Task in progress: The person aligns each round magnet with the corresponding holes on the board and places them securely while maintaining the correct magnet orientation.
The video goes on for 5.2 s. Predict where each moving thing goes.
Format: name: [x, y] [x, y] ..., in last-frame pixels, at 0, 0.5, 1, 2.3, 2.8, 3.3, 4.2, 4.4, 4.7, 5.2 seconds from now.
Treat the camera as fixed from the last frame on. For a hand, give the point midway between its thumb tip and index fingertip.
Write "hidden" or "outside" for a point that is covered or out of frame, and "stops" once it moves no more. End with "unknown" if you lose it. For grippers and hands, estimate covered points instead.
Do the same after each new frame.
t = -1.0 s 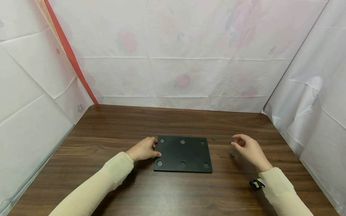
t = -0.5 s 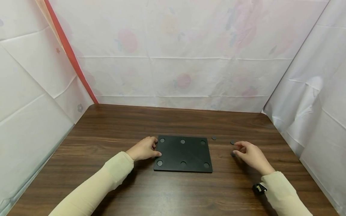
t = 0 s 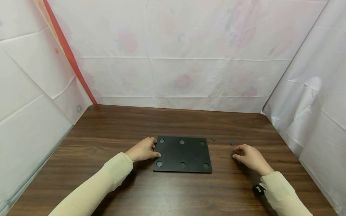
round dark gray magnet: [232, 155] [233, 155] [232, 155] [228, 152] [220, 149] [207, 148] [190, 154] [187, 157] [185, 159] [184, 163]
right hand: [229, 155] [230, 158] [229, 157] [226, 154] [217, 150] [204, 151] [187, 157] [184, 159] [182, 161] [179, 166]

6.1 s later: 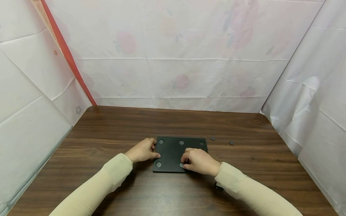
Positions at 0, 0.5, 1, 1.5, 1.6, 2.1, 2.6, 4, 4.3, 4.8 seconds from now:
right hand: [177, 167] [177, 167] [178, 164] [188, 147] [192, 143] [210, 137] [224, 134] [228, 142] stops

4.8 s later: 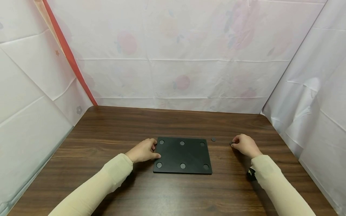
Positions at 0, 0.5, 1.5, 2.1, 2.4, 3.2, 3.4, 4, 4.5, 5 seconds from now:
round dark gray magnet: [232, 143] [231, 144] [228, 141] [217, 137] [213, 137] [204, 141] [203, 142] stops
right hand: [229, 145] [229, 146] [224, 141] [215, 138] [210, 139] [200, 143] stops

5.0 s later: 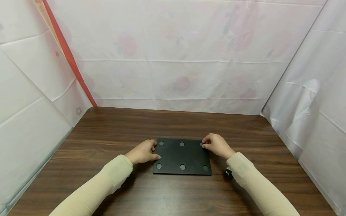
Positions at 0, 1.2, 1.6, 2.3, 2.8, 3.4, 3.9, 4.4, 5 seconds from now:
right hand: [198, 146] [201, 142] [207, 137] [214, 135] [212, 139] [210, 141] stops

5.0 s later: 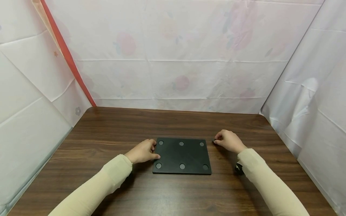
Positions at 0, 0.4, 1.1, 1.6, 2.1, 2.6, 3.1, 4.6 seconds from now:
round dark gray magnet: [214, 140] [215, 140] [210, 147] [206, 158] [205, 164] [205, 166] stops
right hand: [211, 141] [211, 142] [207, 149] [203, 160] [201, 166] [201, 168] [201, 168] [201, 164]

